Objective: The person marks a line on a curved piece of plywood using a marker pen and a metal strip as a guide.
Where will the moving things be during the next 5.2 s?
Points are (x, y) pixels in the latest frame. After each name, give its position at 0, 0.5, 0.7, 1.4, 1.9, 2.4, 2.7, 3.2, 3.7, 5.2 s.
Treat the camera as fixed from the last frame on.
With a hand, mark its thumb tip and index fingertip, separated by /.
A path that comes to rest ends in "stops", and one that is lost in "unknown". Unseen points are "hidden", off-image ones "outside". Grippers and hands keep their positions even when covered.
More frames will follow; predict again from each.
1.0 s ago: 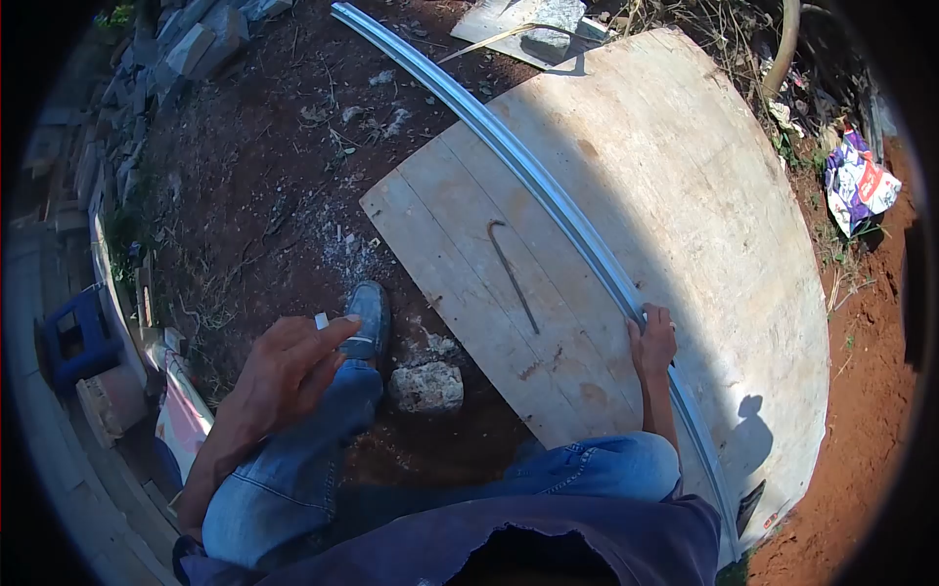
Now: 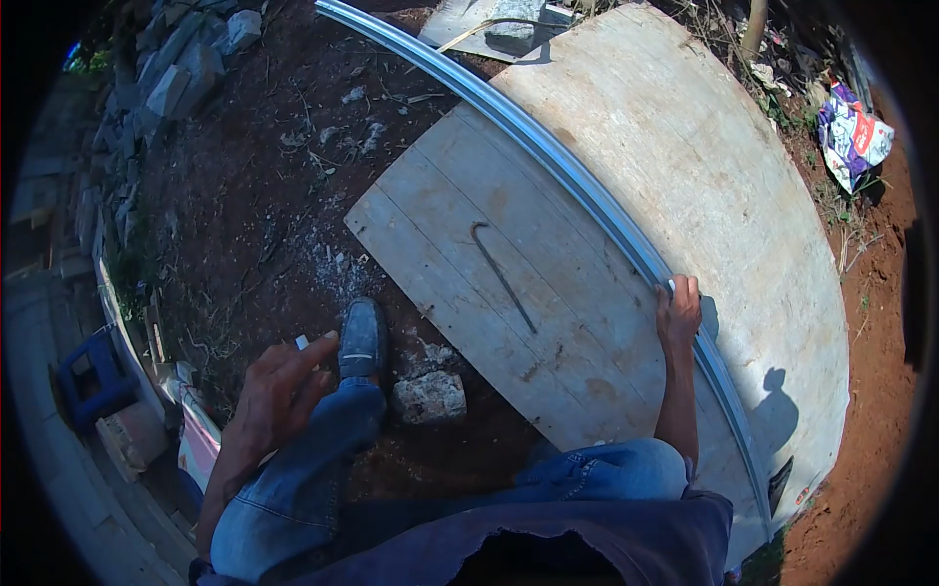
long metal strip: (631, 242) (648, 282) (666, 323) (648, 326) (651, 309) (653, 320) stops
marker pen: (679, 290) (677, 320) (691, 348) (697, 396) (726, 420) (727, 428) (731, 434) (696, 233) hidden (664, 317)
cigarette: (302, 343) (303, 337) (303, 334) (304, 326) (287, 332) (284, 319) (280, 327) (253, 294) (228, 309) (257, 355)
left hand: (317, 382)/(331, 338) (306, 365)/(314, 325) (361, 356)/(344, 284) (322, 362)/(327, 322) (310, 368)/(311, 327) (306, 355)/(308, 313) (303, 362)/(302, 320) (274, 331)/(274, 282) (243, 333)/(244, 302) (275, 373)/(269, 337)
right hand: (661, 290)/(672, 283) (657, 307)/(669, 303) (671, 337)/(679, 333) (686, 383)/(695, 377) (722, 419)/(729, 411) (722, 428)/(728, 421) (725, 437)/(731, 430) (683, 224)/(687, 216) (474, 14)/(475, 20) (633, 308)/(647, 297)

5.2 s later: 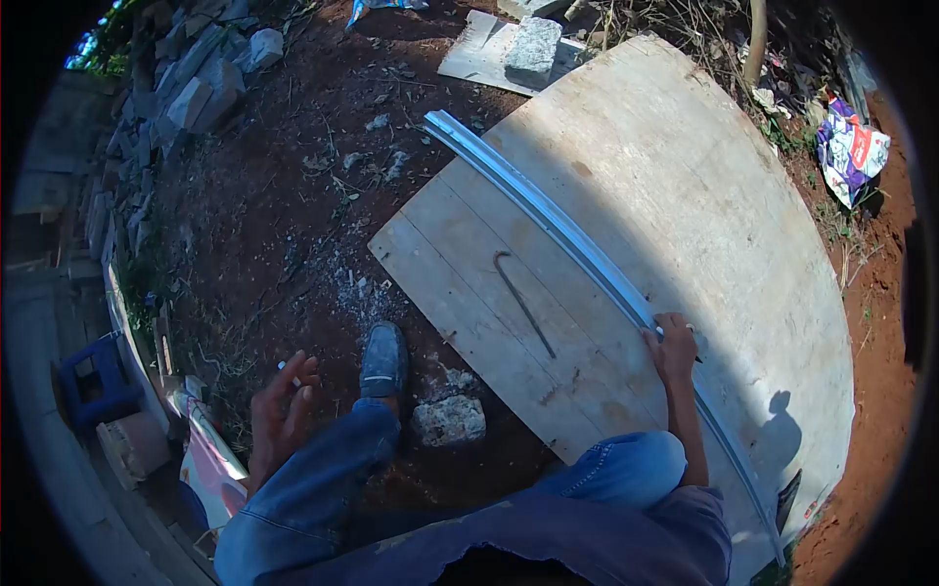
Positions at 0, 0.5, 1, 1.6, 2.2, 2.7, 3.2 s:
long metal strip: (660, 340) (687, 323) (686, 320) (711, 328) (664, 356) stops
marker pen: (675, 340) (676, 299) (676, 297) (693, 308) outside outside hidden
left hand: (306, 391)/(300, 355) (319, 387)/(308, 353) (319, 387)/(308, 355) (339, 366)/(329, 334) (206, 427)/(202, 383) unknown
right hand: (646, 332)/(659, 321) (653, 287)/(665, 287) (653, 285)/(666, 286) (664, 293)/(681, 284) outside outside unknown

